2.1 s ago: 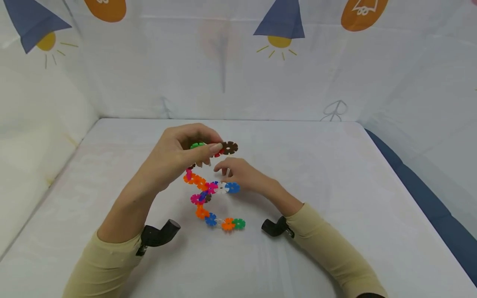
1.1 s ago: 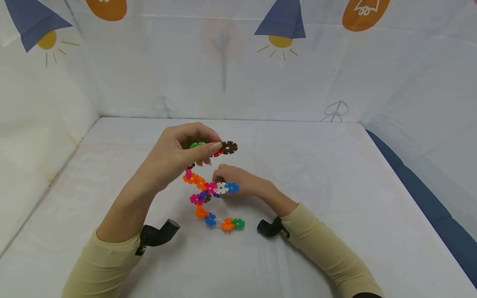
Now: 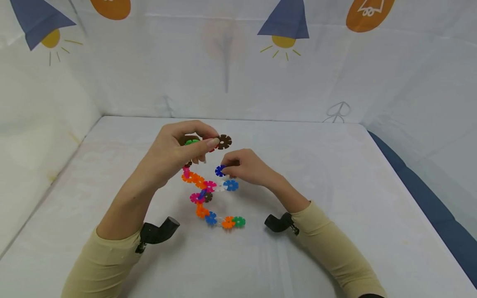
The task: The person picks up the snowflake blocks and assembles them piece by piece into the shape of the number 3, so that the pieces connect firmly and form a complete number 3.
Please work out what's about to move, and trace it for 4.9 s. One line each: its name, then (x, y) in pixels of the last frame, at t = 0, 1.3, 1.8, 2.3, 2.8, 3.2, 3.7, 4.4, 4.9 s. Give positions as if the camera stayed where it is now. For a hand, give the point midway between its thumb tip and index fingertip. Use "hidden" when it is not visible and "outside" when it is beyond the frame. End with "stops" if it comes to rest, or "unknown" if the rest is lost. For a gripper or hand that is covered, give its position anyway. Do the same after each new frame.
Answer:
multicolored snowflake block assembly: (201, 183) (202, 184) (201, 186) (203, 189) (210, 190) (211, 191) (215, 192) (219, 195) (216, 192)
dark blue snowflake block: (221, 171) (237, 139) (236, 143) (236, 149) (237, 148) (237, 149) (237, 151) (237, 145) (230, 139)
left hand: (215, 141) (215, 138) (215, 140) (217, 147) (218, 146) (219, 147) (223, 148) (226, 149) (216, 145)
right hand: (222, 173) (239, 138) (240, 140) (241, 147) (242, 144) (241, 145) (241, 146) (239, 142) (239, 141)

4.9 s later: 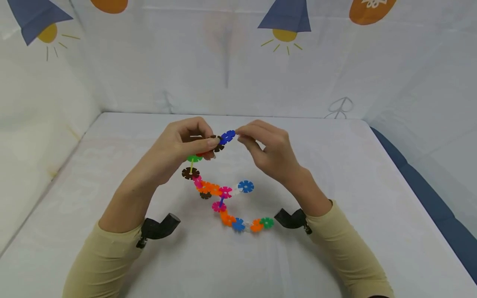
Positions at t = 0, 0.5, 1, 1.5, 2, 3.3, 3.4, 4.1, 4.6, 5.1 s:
dark blue snowflake block: (228, 137) (223, 141) (222, 141) (222, 141) (223, 141) (224, 142) (224, 142) (226, 143) (228, 144) (231, 146)
brown snowflake block: (205, 195) (205, 195) (205, 195) (205, 195) (212, 200) (225, 180) (225, 178) (242, 147) (247, 141) (246, 144)
left hand: (213, 143) (208, 148) (206, 149) (207, 148) (209, 148) (212, 148) (212, 148) (215, 149) (218, 149) (221, 150)
right hand: (237, 138) (225, 160) (218, 181) (209, 195) (212, 200) (224, 181) (225, 179) (242, 146) (249, 139) (247, 141)

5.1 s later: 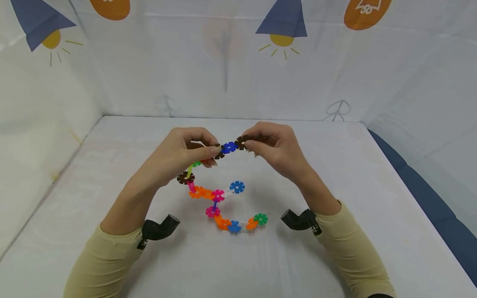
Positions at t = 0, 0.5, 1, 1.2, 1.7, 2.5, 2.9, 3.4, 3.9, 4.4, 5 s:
multicolored snowflake block assembly: (207, 194) (207, 193) (212, 194) (212, 194) (212, 194) (215, 196) (215, 196) (214, 196) (211, 198) (211, 201) (215, 202)
right hand: (245, 142) (246, 145) (248, 148) (248, 148) (249, 148) (251, 143) (252, 140) (248, 140) (242, 144) (238, 149) (243, 148)

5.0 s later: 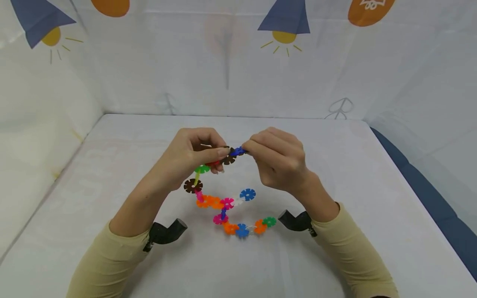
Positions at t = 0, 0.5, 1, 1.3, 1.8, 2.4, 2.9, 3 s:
multicolored snowflake block assembly: (216, 202) (215, 204) (214, 204) (209, 209) (205, 209) (202, 209) (199, 210) (198, 211)
dark blue snowflake block: (237, 152) (238, 152) (237, 154) (236, 161) stops
brown snowflake block: (246, 151) (246, 150) (246, 153) (243, 160) stops
left hand: (226, 154) (227, 153) (226, 156) (224, 160) (223, 163) stops
right hand: (244, 148) (244, 148) (248, 151) (248, 158) (247, 164) stops

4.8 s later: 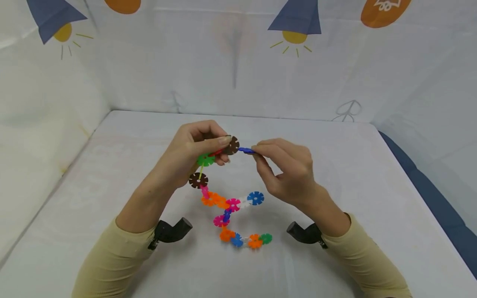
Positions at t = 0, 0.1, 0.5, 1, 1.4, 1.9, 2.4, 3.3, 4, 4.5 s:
multicolored snowflake block assembly: hidden (223, 202) (227, 204) (229, 203) (232, 202) (240, 202) (236, 195) (239, 197) (239, 195) hidden
dark blue snowflake block: hidden (247, 151) (249, 153) (248, 154) (247, 155) (246, 150) (243, 143) (242, 141) (246, 144) hidden
brown snowflake block: hidden (255, 153) (255, 156) (254, 159) (253, 160) (254, 152) (257, 145) (260, 140) (261, 142) hidden

